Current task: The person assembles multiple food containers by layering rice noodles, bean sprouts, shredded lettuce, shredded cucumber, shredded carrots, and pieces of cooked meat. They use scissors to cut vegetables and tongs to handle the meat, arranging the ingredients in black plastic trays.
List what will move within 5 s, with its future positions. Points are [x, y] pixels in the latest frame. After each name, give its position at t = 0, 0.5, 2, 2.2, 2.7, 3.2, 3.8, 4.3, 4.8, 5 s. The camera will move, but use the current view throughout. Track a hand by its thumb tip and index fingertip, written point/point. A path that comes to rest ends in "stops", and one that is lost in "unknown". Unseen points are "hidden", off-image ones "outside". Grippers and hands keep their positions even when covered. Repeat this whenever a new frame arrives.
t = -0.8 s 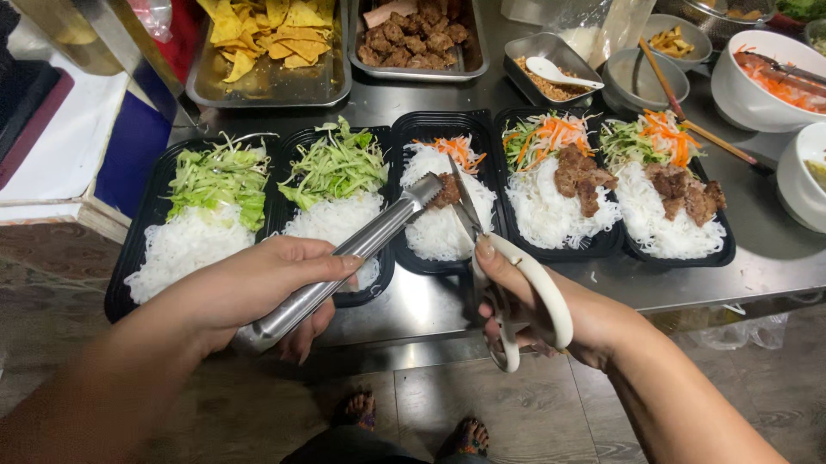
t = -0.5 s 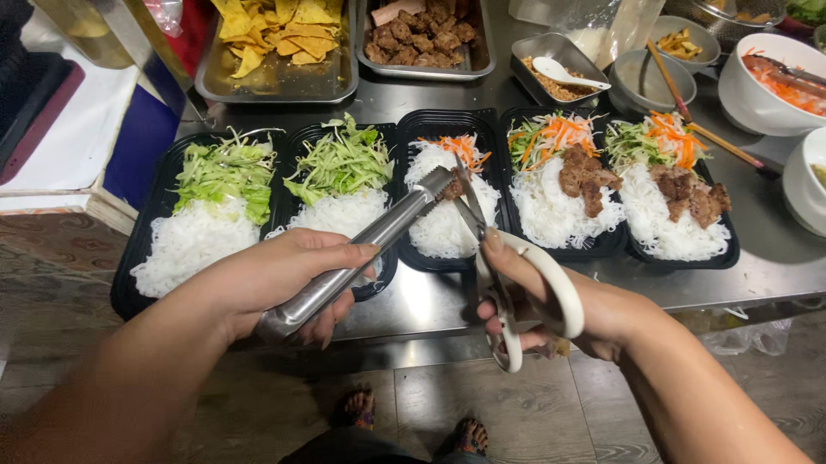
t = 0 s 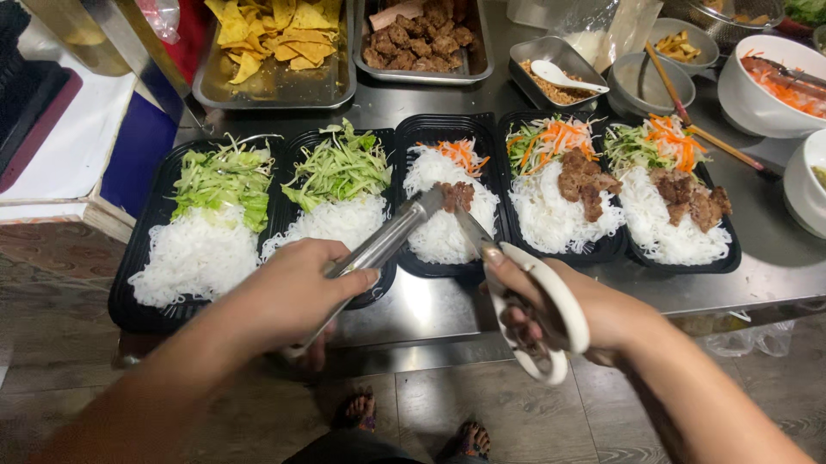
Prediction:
metal tongs: [370, 258] [362, 57] [342, 242] [343, 244] [359, 43] [346, 5] [358, 16] [325, 185] [353, 284] [358, 279]
white-handled kitchen scissors: [503, 277] [588, 233] [486, 259] [527, 250] [555, 213] [562, 210] [545, 214] [503, 242] [461, 273] [469, 272]
brown slice of grilled meat: hidden hidden hidden hidden hidden hidden hidden [430, 99] [412, 202] [415, 200]
left hand: [378, 273]/[358, 283] [377, 59]/[357, 88] [347, 270]/[317, 282] [347, 270]/[319, 277] [373, 42]/[347, 74] [370, 9]/[354, 30] [367, 24]/[349, 31] [321, 181]/[310, 218] [357, 289]/[354, 314] [365, 285]/[357, 312]
right hand: [488, 250]/[502, 303] [589, 221]/[598, 290] [480, 234]/[483, 294] [519, 226]/[517, 283] [543, 184]/[527, 234] [557, 179]/[541, 231] [537, 188]/[529, 236] [521, 222]/[485, 271] [441, 246]/[460, 300] [444, 250]/[465, 299]

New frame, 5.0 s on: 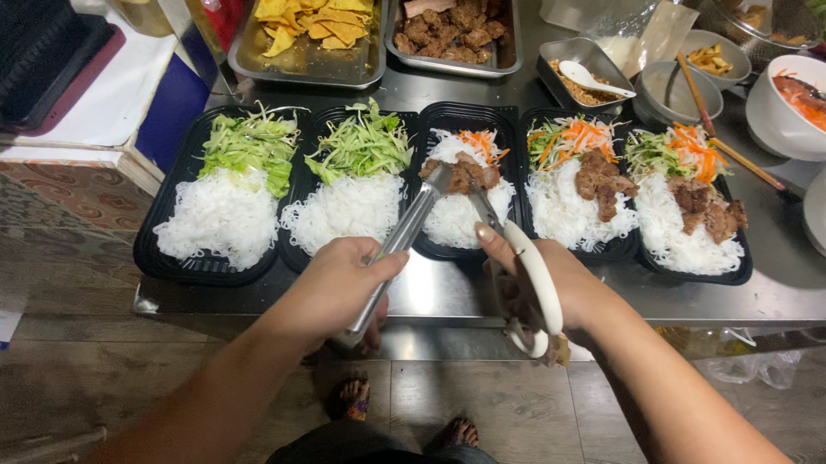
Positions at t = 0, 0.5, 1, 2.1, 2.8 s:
metal tongs: [398, 249] [398, 239] [420, 231] [417, 155] [406, 186]
white-handled kitchen scissors: [503, 254] [539, 248] [522, 248] [592, 237] [591, 252]
brown slice of grilled meat: [463, 175] [463, 167] [479, 158] [509, 162] [508, 163]
left hand: [405, 254]/[393, 281] [409, 246]/[395, 270] [426, 238]/[413, 269] [431, 166]/[378, 168] [401, 211]/[382, 203]
right hand: [484, 229]/[494, 282] [530, 229]/[553, 296] [511, 217]/[508, 267] [566, 255]/[608, 250] [579, 273]/[614, 264]

